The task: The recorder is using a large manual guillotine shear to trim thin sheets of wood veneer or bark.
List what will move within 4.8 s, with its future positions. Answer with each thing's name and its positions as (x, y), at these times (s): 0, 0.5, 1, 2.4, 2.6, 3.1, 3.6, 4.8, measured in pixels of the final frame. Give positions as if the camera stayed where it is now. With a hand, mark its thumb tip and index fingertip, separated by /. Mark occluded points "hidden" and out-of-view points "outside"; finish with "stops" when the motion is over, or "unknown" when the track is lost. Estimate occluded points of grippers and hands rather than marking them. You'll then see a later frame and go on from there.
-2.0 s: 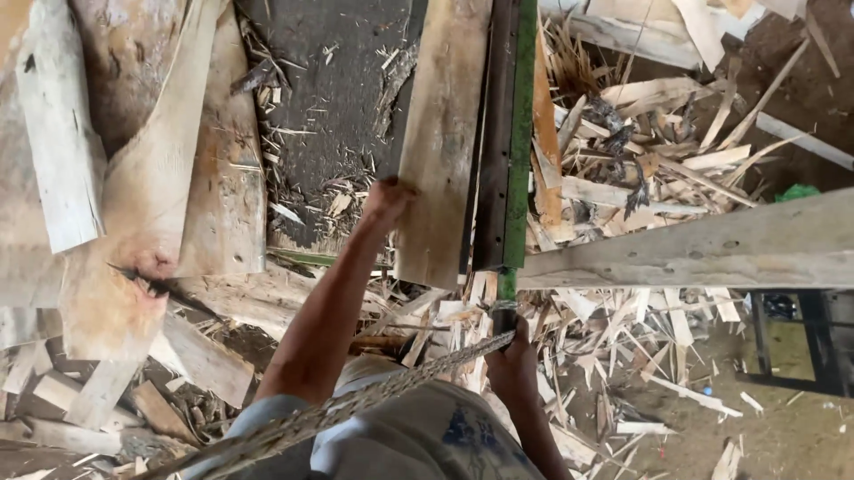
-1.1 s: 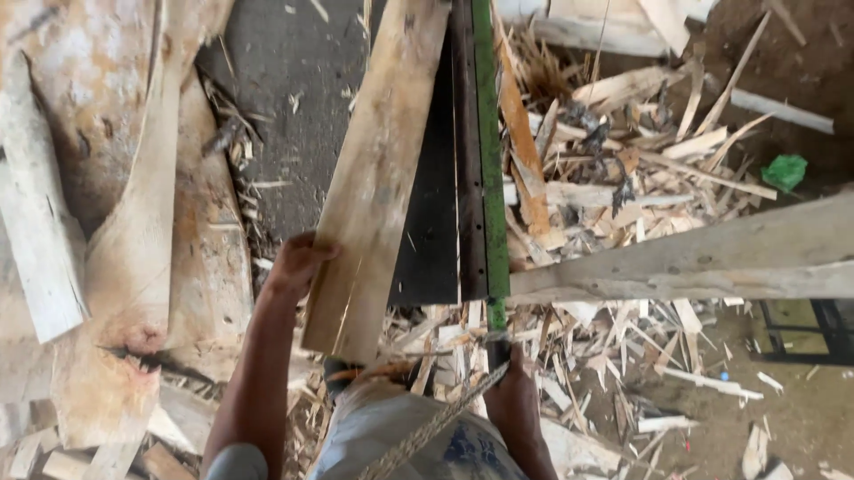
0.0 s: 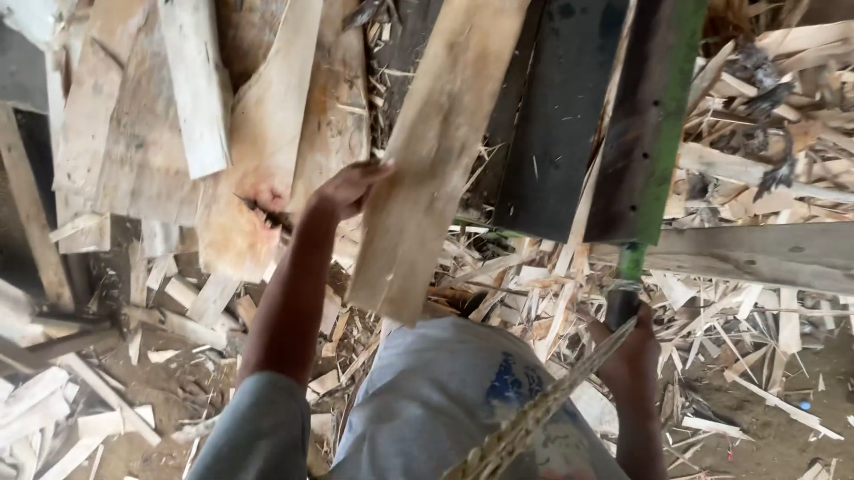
long straight tan veneer strip: (440, 133) (459, 134) (513, 133) (555, 93) (558, 92) (550, 109) (452, 36) hidden
green guillotine shear blade arm with black handle: (647, 113) (647, 115) (650, 114) (654, 80) (659, 71) (664, 64) (717, 34) (717, 34)
tapered veneer sheet with red knot: (270, 120) (270, 120) (270, 120) (270, 120) (270, 120) (270, 120) (270, 120) (297, 110)
left hand: (389, 171)/(388, 168) (447, 162)/(453, 142) (472, 239)/(443, 203) (503, 225)/(501, 200) (504, 223)/(498, 199) (504, 222)/(510, 218) (458, 237)/(457, 227) (247, 253)/(201, 225)
right hand: (586, 317)/(626, 307) (586, 325)/(621, 310) (586, 323)/(617, 306) (601, 333)/(620, 313) (600, 336)/(616, 312) (614, 336)/(611, 317) (504, 298)/(500, 278) (292, 285)/(296, 270)

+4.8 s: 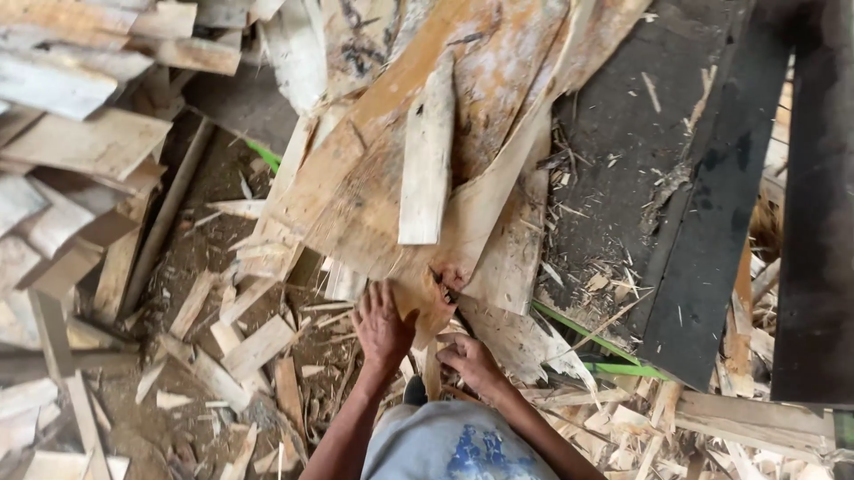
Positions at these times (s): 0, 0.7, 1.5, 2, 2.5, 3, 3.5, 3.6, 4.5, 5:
green guillotine shear blade arm with black handle: (817, 213) (817, 213) (817, 213) (817, 213) (817, 213) (817, 213) (817, 213) (833, 280) (823, 284) (759, 272)
short pale pointed veneer piece: (427, 153) (427, 153) (427, 153) (490, 203) (611, 245) (716, 339) (730, 317) (728, 312) (748, 275) (735, 267)
tapered veneer sheet with red knot: (480, 207) (493, 206) (492, 222) stops
left hand: (414, 310)/(384, 274) (404, 303)/(407, 289) (436, 319)/(437, 294) (415, 316)/(410, 286) (564, 328)/(558, 313) (662, 394)/(653, 359) (675, 370)/(665, 336) (675, 363)/(666, 329) (694, 329)/(687, 287) (683, 325)/(682, 286)
right hand: (439, 353)/(438, 340) (445, 324)/(444, 310) (516, 309)/(546, 307) (513, 278)/(518, 273) (594, 360)/(602, 339) (691, 427)/(686, 416) outside outside outside (735, 469)/(749, 461)

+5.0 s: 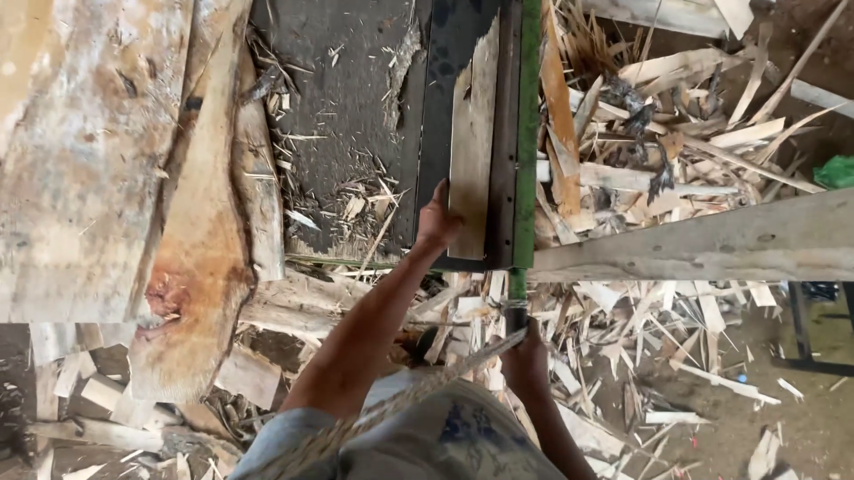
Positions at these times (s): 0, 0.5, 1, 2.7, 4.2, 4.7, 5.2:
green guillotine shear blade arm with black handle: (514, 133) (519, 144) (540, 139) hidden (423, 35) stops
short pale pointed veneer piece: (472, 144) (412, 222) (432, 192) (296, 181) hidden hidden hidden
wide mottled orange veneer sheet with wavy edge: (93, 133) (93, 133) (93, 133) (93, 133) (80, 83) (65, 80) (248, 129)
left hand: (453, 220)/(442, 181) (348, 239)/(365, 222) (367, 176)/(386, 167) (191, 219)/(151, 206) (96, 297)/(64, 334) (87, 299)/(101, 305) (259, 344)/(294, 338)
right hand: (500, 341)/(515, 326) (515, 349)/(533, 321) (535, 347)/(554, 311) unknown

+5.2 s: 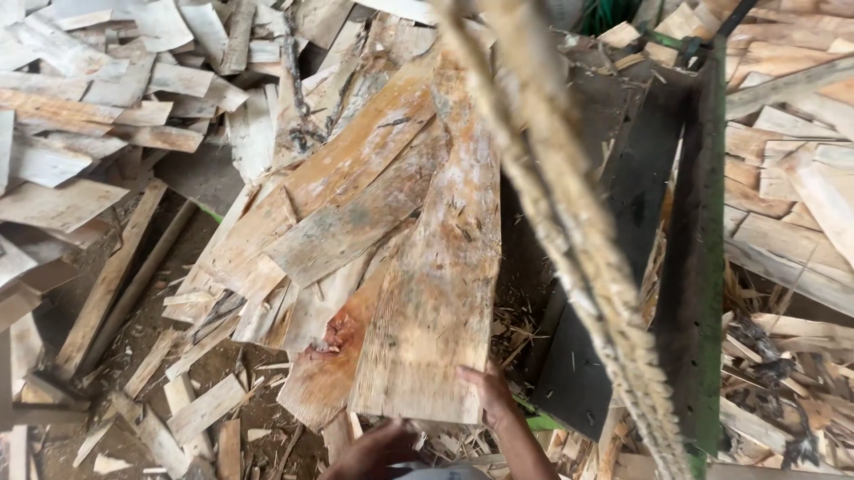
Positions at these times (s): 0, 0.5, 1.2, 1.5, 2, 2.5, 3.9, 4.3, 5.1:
green guillotine shear blade arm with black handle: (694, 253) (694, 253) (694, 253) (694, 253) (694, 253) (728, 292) (717, 314) (739, 317) (734, 293)
wide mottled orange veneer sheet with wavy edge: (447, 253) (491, 252) (564, 321) (570, 316) (578, 311) (603, 291) (581, 292) (570, 310) (562, 305)
left hand: (398, 419)/(414, 431) (447, 415)/(456, 408) (451, 428)/(459, 428) (480, 441)/(485, 418) (488, 424)/(493, 401) (526, 388)/(524, 357) (508, 384)/(502, 359) (496, 408)/(492, 392) (481, 402)/(476, 375)
right hand: (458, 365)/(471, 350) (518, 412)/(522, 410) (542, 472)/(561, 471) (570, 465)/(585, 449) outside/(615, 471) outside outside outside outside

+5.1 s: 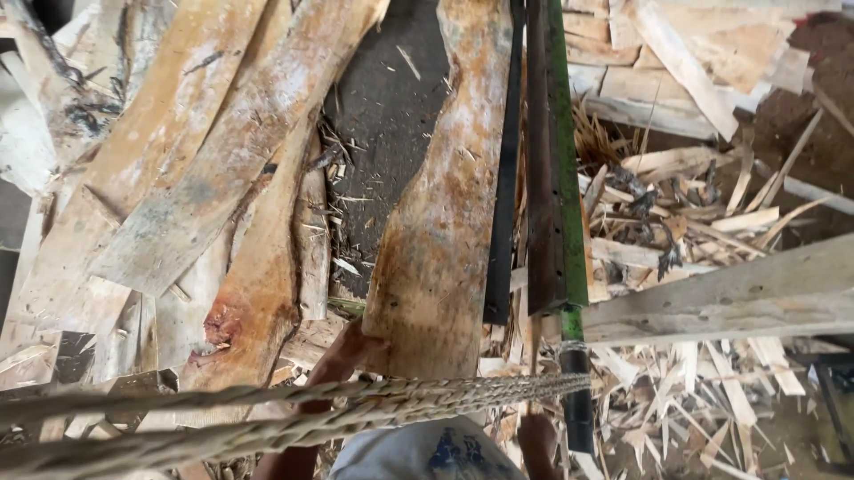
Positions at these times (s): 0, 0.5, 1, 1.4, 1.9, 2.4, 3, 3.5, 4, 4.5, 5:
green guillotine shear blade arm with black handle: (552, 160) (552, 160) (552, 160) (552, 160) (552, 160) (552, 160) (552, 160) (552, 160) (532, 156) (506, 174) (516, 180)
wide mottled orange veneer sheet with wavy edge: (447, 207) (451, 200) (469, 211) (457, 211) (436, 213) (457, 216) (453, 214) (454, 224) stops
left hand: (386, 341)/(377, 315) (392, 320)/(389, 294) (367, 319)/(373, 291) (400, 318)/(409, 291) (401, 332)/(402, 320) (415, 336)/(402, 312) (421, 335)/(417, 298) (407, 374)/(399, 335) (411, 378)/(405, 336) (422, 365)/(410, 322) (422, 365)/(409, 327)
right hand: (523, 416)/(528, 419) (490, 385)/(489, 368) (483, 356)/(490, 332) (428, 385)/(437, 347) (481, 385)/(492, 362) (513, 395)/(507, 387) (497, 408)/(503, 412) (500, 398)/(506, 384) (552, 393)/(572, 353) (542, 395)/(551, 359) (529, 396)/(541, 368)

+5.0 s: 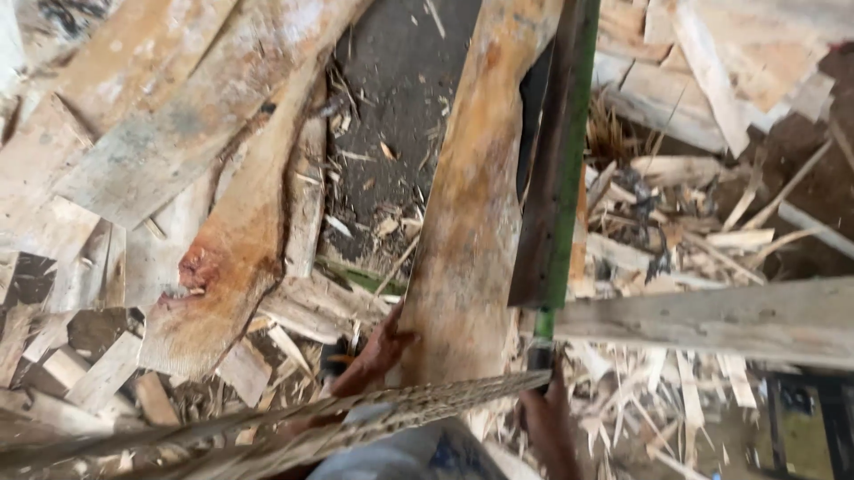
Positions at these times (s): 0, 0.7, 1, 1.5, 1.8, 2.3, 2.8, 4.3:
green guillotine shear blade arm with black handle: (555, 160) (562, 154) (558, 152) (555, 173) (565, 168) (556, 177) (576, 190) (571, 183)
wide mottled orange veneer sheet with wavy edge: (470, 193) (482, 133) (483, 137) (483, 145) (484, 148) (493, 149) (480, 166) (462, 191)
left hand: (412, 337)/(403, 297) (439, 238)/(434, 201) (440, 237)/(432, 209) (443, 238)/(432, 206) (440, 237)/(432, 208) (444, 237)/(436, 209) (422, 264)/(419, 243) (482, 309)/(471, 258)
right hand: (519, 381)/(534, 355) (533, 375)/(549, 348) (533, 377)/(552, 344) (532, 374)/(553, 341) (551, 371)/(572, 337) (510, 359)/(523, 347) (536, 381)/(551, 364) (477, 405)/(478, 393)

